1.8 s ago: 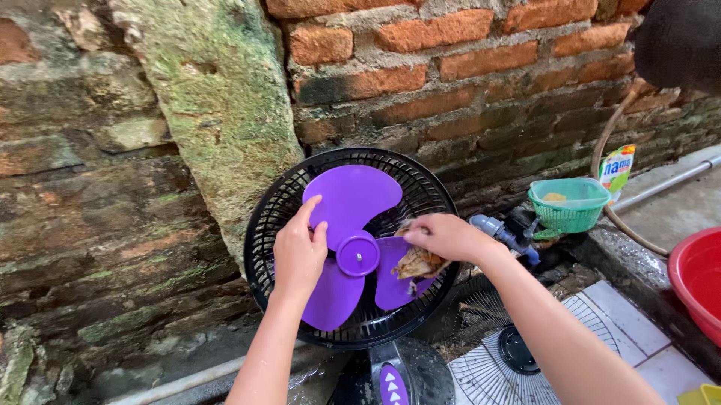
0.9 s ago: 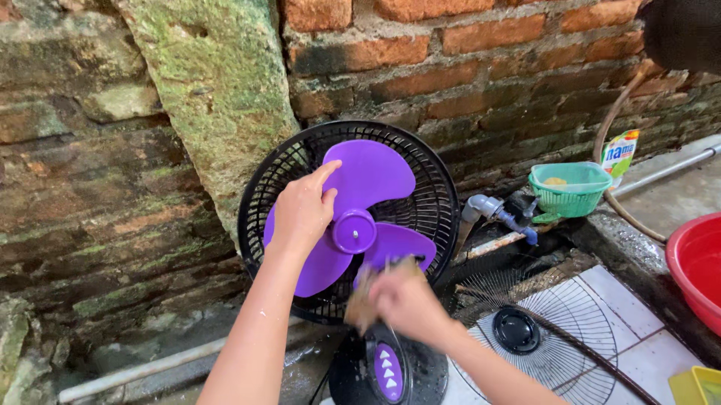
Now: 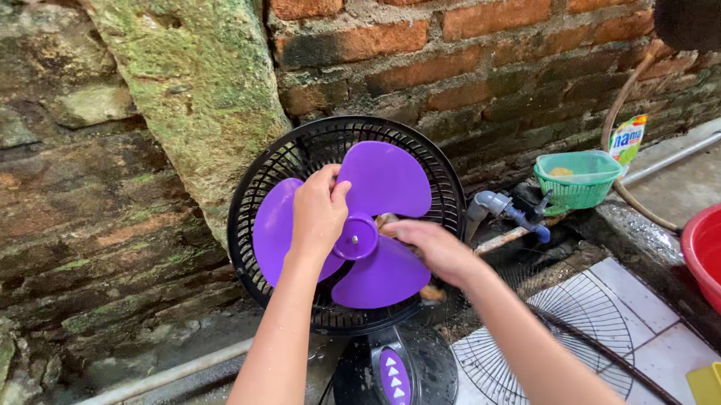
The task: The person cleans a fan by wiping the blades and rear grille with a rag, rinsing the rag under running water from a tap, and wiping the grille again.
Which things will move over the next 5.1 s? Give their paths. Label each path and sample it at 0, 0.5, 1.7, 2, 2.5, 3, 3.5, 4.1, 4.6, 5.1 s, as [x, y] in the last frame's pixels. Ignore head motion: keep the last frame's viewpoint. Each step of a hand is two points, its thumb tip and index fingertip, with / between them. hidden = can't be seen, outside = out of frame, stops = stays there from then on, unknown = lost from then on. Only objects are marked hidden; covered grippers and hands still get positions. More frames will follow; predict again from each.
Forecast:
brown patterned rag: [392, 228] [403, 317] [366, 190] [414, 179] [418, 156] [423, 270] [387, 322] [466, 215] [427, 297] [426, 283]
left hand: [347, 183]/[344, 172] [349, 182]/[349, 166] [332, 188]/[338, 178] [326, 193]/[331, 186] [373, 206]/[388, 193] [405, 267]/[405, 267] [391, 289]/[393, 285] [358, 276]/[367, 255] [324, 278]/[297, 242] [330, 285]/[312, 270]
right hand: [406, 239]/[390, 234] [411, 242]/[381, 268] [357, 225]/[353, 196] [389, 212]/[385, 190] [450, 165]/[435, 147] [415, 237]/[400, 249] [387, 265]/[378, 273] [458, 196]/[446, 193] [436, 323]/[433, 302] [409, 310]/[390, 299]

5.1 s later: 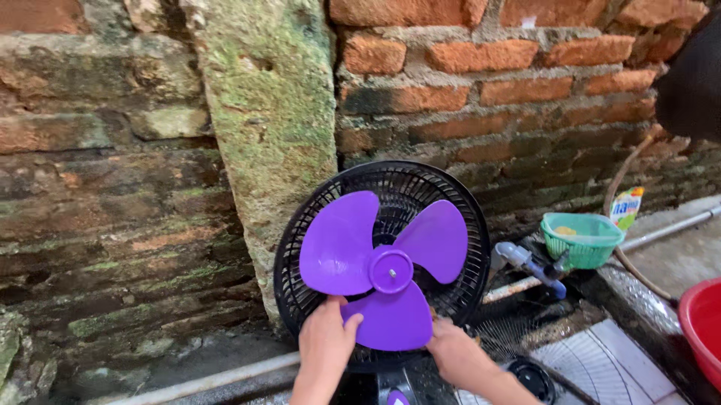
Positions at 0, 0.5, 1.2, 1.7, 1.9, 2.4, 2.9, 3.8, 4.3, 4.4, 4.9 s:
black table fan with purple blades: [389, 272] [385, 277] [381, 271] [379, 272] [381, 271] [380, 277] [403, 290] [494, 388] [466, 372] [460, 356] [450, 351]
brown patterned rag: [448, 324] [372, 187] [394, 203] [410, 246] [426, 222] [413, 277] [395, 326] outside [563, 364] [564, 320] [612, 180]
left hand: [359, 316]/[342, 299] [371, 329]/[355, 317] [287, 225]/[283, 202] [290, 228]/[288, 210] [291, 226]/[290, 208] [290, 229]/[287, 209] [340, 248]/[337, 235] outside/[489, 375] [402, 222]/[396, 202] [376, 221]/[372, 223] [362, 268]/[341, 291]
right hand: [431, 349]/[412, 336] [373, 207]/[369, 199] [373, 217]/[374, 205] [390, 227]/[395, 230] [397, 227]/[403, 226] [400, 248]/[402, 247] [404, 288]/[389, 294] outside/[510, 403] [612, 379]/[558, 346] [607, 340]/[549, 318] [662, 182]/[626, 158]

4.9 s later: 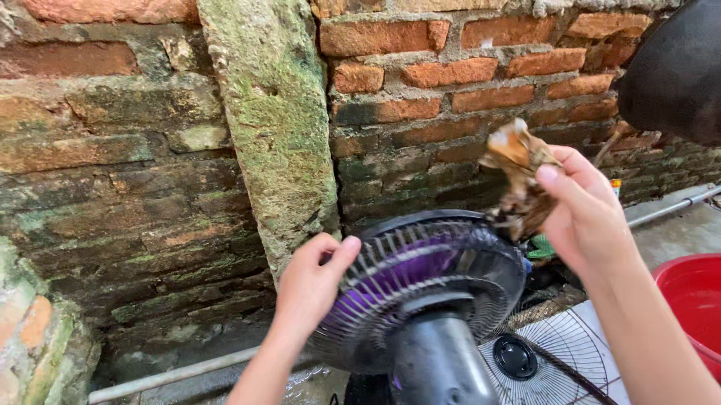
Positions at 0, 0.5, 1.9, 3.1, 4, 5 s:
black table fan with purple blades: [422, 306] [426, 323] [432, 306] [436, 299] [437, 293] [418, 288]
brown patterned rag: [522, 174] [370, 255] [449, 288] [537, 322] [472, 282] [411, 285]
left hand: [354, 244]/[340, 263] [342, 257]/[355, 262] [349, 239]/[345, 260] [528, 332]/[518, 324] [436, 312]/[429, 290] [415, 305]/[398, 294]
right hand: [548, 174]/[532, 158] [377, 279]/[378, 268] [452, 304]/[455, 296] [533, 369]/[545, 315] [487, 298]/[479, 278] [419, 298]/[413, 284]

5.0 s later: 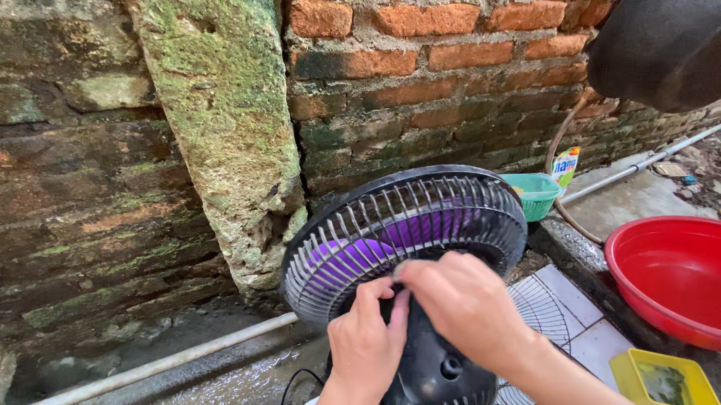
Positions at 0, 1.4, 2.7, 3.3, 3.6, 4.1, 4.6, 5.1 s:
black table fan with purple blades: [411, 276] [427, 278] [429, 275] [411, 283] [409, 285] [412, 284] [408, 280] [406, 285]
brown patterned rag: [403, 273] [530, 224] [433, 195] [349, 247] [347, 197] [369, 267] [341, 292] [321, 258]
left hand: [405, 294]/[386, 283] [332, 232]/[318, 218] [336, 232]/[331, 213] [320, 225]/[328, 214] [323, 223]/[332, 222] [319, 217]/[332, 214] [283, 217]/[323, 200] [283, 227]/[334, 220]
right hand: [414, 288]/[407, 272] [539, 209]/[532, 195] [393, 235]/[413, 176] [364, 272]/[358, 221] [335, 165]/[328, 129] [401, 294]/[370, 279] [329, 239]/[324, 219] [319, 252]/[309, 231]

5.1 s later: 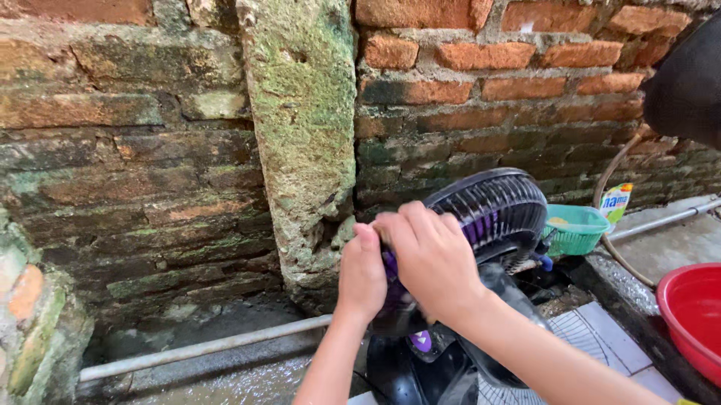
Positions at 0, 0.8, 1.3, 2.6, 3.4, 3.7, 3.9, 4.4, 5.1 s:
black table fan with purple blades: [460, 281] [452, 273] [440, 277] [435, 267] [424, 273] [421, 275] [431, 278] [426, 278] [434, 274]
brown patterned rag: [389, 250] [390, 286] [458, 315] [386, 281] [427, 322] [404, 319] [393, 280] [441, 337] [383, 315]
left hand: [358, 221]/[393, 223] [334, 219]/[385, 215] [337, 231]/[384, 225] [347, 236]/[381, 246] [359, 238]/[369, 263] [362, 239]/[372, 262] [368, 240]/[380, 263] [364, 242]/[383, 260] [351, 242]/[386, 263]
right hand: [386, 245]/[381, 226] [375, 243]/[356, 227] [461, 311]/[449, 290] [391, 283]/[393, 263] [406, 289]/[403, 271] [394, 280]/[395, 265] [390, 288]/[392, 272] [423, 310]/[427, 295] [376, 292]/[380, 282]

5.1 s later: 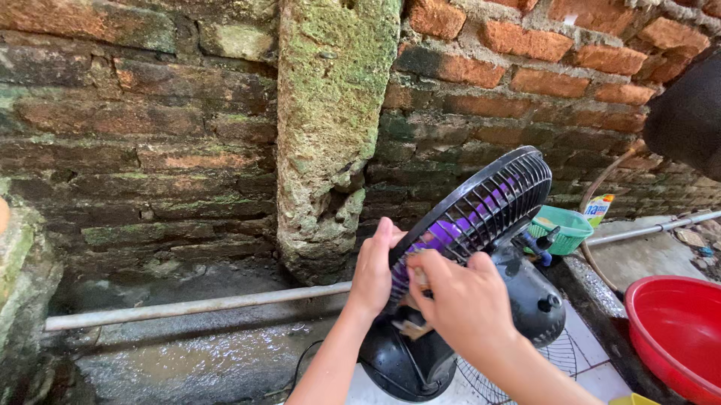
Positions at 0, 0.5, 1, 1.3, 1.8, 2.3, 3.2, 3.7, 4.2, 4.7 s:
black table fan with purple blades: [467, 264] [476, 259] [481, 259] [468, 255] [465, 245] [444, 237] [450, 226] stops
brown patterned rag: [417, 301] [402, 287] [400, 282] [418, 311] [416, 280] [396, 249] [428, 254] [428, 270] [437, 262] [440, 260]
left hand: [382, 220]/[412, 246] [376, 219]/[413, 243] [377, 225]/[417, 248] [370, 224]/[421, 239] [397, 229]/[401, 246] [380, 224]/[393, 235] [373, 219]/[390, 230] stops
right hand: [410, 277]/[416, 267] [397, 263]/[407, 261] [398, 257]/[409, 253] [431, 294]/[433, 286] [419, 282]/[414, 264] [398, 256]/[401, 241] [429, 243]/[429, 235] [433, 234]/[434, 225] [439, 234]/[436, 230] [452, 231]/[442, 221]

